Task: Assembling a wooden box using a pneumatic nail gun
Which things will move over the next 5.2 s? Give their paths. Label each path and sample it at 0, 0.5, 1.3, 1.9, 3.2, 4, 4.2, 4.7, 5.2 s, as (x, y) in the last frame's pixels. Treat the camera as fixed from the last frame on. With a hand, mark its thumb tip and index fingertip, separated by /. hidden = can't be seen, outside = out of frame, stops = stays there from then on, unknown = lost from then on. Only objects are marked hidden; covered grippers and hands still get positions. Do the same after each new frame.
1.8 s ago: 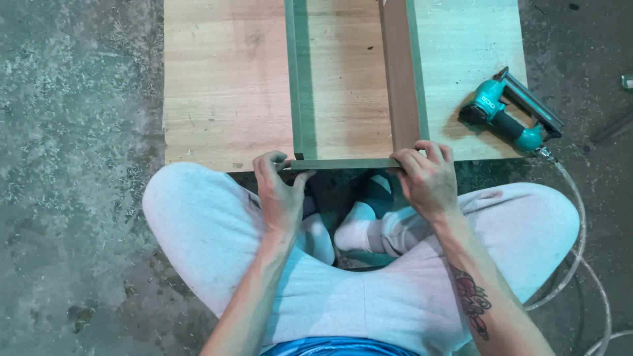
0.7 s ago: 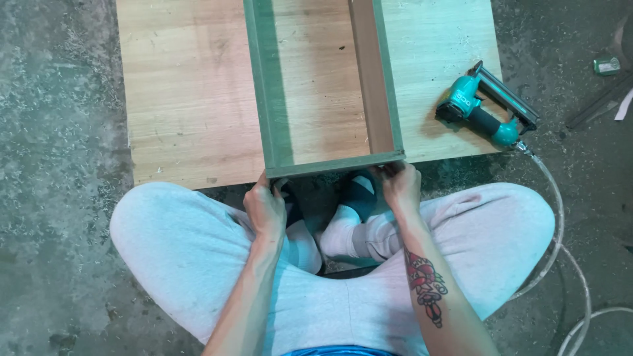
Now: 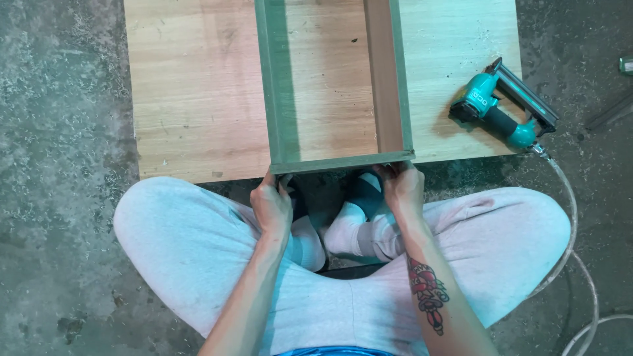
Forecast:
short wooden end panel: (342, 162) (349, 163) (342, 159) (343, 159) (340, 158) (343, 155) (341, 156) (336, 156) (321, 157)
left hand: (280, 186)/(281, 166) (275, 186)/(248, 139) (282, 173)/(279, 159) (280, 176)/(278, 164) (292, 176)/(270, 152) (282, 174)/(277, 153) (281, 173)/(275, 152) (282, 179)/(259, 152) (398, 155)/(392, 140)
right hand: (372, 162)/(382, 165) (447, 169)/(466, 129) (402, 161)/(399, 135) (406, 159)/(400, 136) (373, 165)/(389, 161) (391, 168)/(394, 169) (390, 166)/(391, 168) (385, 169)/(396, 164) (392, 174)/(409, 133)

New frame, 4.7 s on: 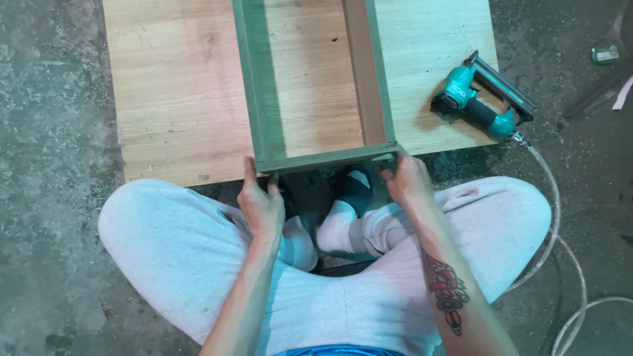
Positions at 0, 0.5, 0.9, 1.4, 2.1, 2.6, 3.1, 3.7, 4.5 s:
short wooden end panel: (327, 158) (313, 160) (317, 158) (328, 164) (328, 161) (323, 161) (327, 167) (322, 164) (328, 162)
left hand: (274, 183)/(251, 158) (388, 154)/(382, 140) (390, 154)/(385, 149) (381, 140)/(393, 146) (402, 100)/(424, 89) (381, 148)/(389, 147) (424, 95)/(397, 93) (388, 153)/(385, 149) (394, 149)/(390, 145)
right hand: (377, 168)/(388, 163) (383, 173)/(398, 132) (378, 155)/(376, 148) (361, 157)/(377, 154) (369, 162)/(378, 154) (359, 164)/(375, 166) (360, 161)/(379, 166) (358, 165)/(373, 168) (359, 164)/(373, 163)

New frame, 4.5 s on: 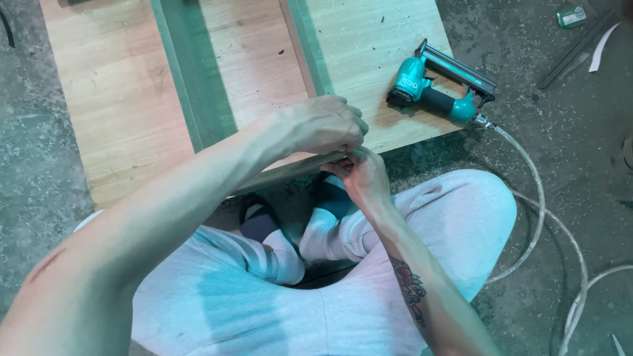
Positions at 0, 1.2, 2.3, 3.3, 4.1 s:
short wooden end panel: (287, 171) (266, 182) (263, 173) (274, 159) (266, 168)
left hand: (349, 148)/(344, 145) (328, 159)/(329, 145) (331, 148)/(334, 135) (334, 147)/(336, 133) (328, 158)/(330, 137)
right hand: (321, 168)/(336, 164) (334, 169)/(337, 156) (329, 166)/(330, 156) (349, 149)/(340, 138) (336, 154)/(337, 139)

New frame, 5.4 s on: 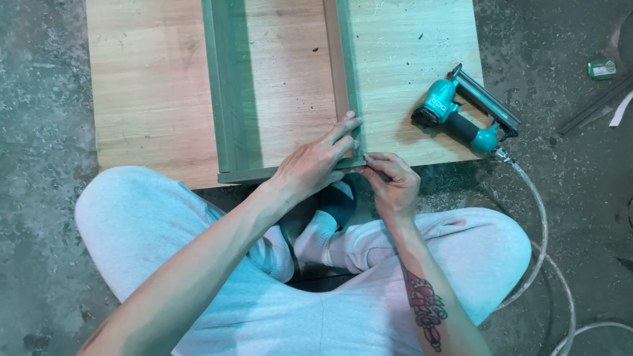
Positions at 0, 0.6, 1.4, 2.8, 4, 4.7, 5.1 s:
teal pneumatic nail gun: (465, 112) (465, 112) (465, 112) (466, 113) (412, 207) (415, 209) (462, 145)
left hand: (339, 174)/(349, 149) (341, 172)/(349, 150) (343, 172)/(349, 150) (338, 173)/(359, 128) (345, 173)/(361, 124) (342, 173)/(359, 118) (347, 170)/(361, 137)
right hand: (355, 166)/(363, 159) (354, 167)/(362, 161) (356, 170)/(365, 161) (444, 126)/(463, 108) (413, 223)/(394, 196) (414, 232)/(398, 198) (445, 163)/(449, 131)

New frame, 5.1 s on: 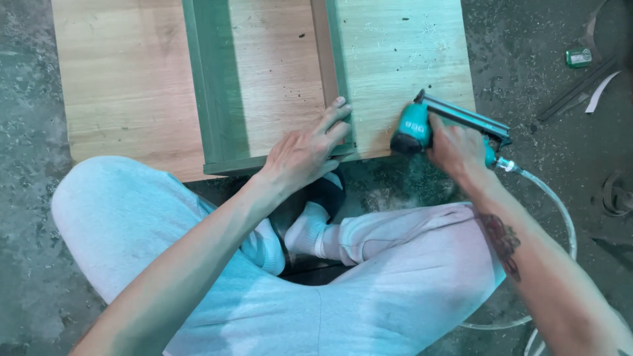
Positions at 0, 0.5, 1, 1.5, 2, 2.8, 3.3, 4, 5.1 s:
teal pneumatic nail gun: (448, 133) (448, 91) stops
left hand: (333, 161)/(346, 127) (334, 163)/(348, 130) (336, 153)/(346, 132) (328, 145)/(343, 111) (324, 143)/(342, 112) (335, 142)/(337, 112) (322, 135)/(338, 113) (335, 143)/(333, 114) (325, 150)/(338, 118)
right hand: (431, 151)/(435, 118) (368, 152)/(371, 127) (344, 161)/(350, 147) (328, 165)/(333, 151) (326, 162)/(328, 150) (324, 161)/(329, 152) (325, 160)/(327, 152) (323, 159)/(326, 152) (407, 121)/(395, 102)

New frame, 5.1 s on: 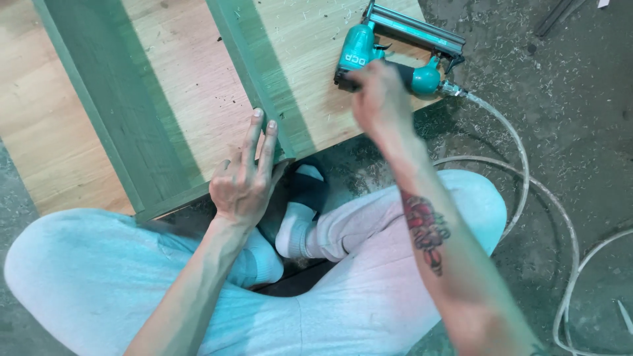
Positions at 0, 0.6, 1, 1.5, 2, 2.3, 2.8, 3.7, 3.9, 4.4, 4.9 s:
short wooden end panel: (206, 191) (198, 193) (214, 180) (217, 177) (199, 176) (199, 192) (203, 191) (205, 190) (204, 190) (202, 193) (212, 189)
teal pneumatic nail gun: (398, 55) (388, 55) (385, 62) stops
left hand: (275, 154)/(269, 121) (265, 159)/(260, 127) (239, 174)/(242, 155) (227, 174)/(237, 158) (228, 184)/(218, 146) (248, 181)/(243, 153) (257, 178)/(247, 163) (259, 172)/(244, 165) (257, 174)/(242, 164) (278, 174)/(271, 130) (259, 171)/(263, 156)
right hand: (367, 92)/(347, 74) (385, 86)/(386, 38) (346, 118)/(352, 69) (321, 157)/(341, 108) (278, 164)/(284, 135) (273, 174)/(275, 152) (276, 169)/(281, 149) (274, 168)/(278, 150) (273, 167)/(276, 151) (276, 164)/(277, 151) (274, 162)/(278, 154)

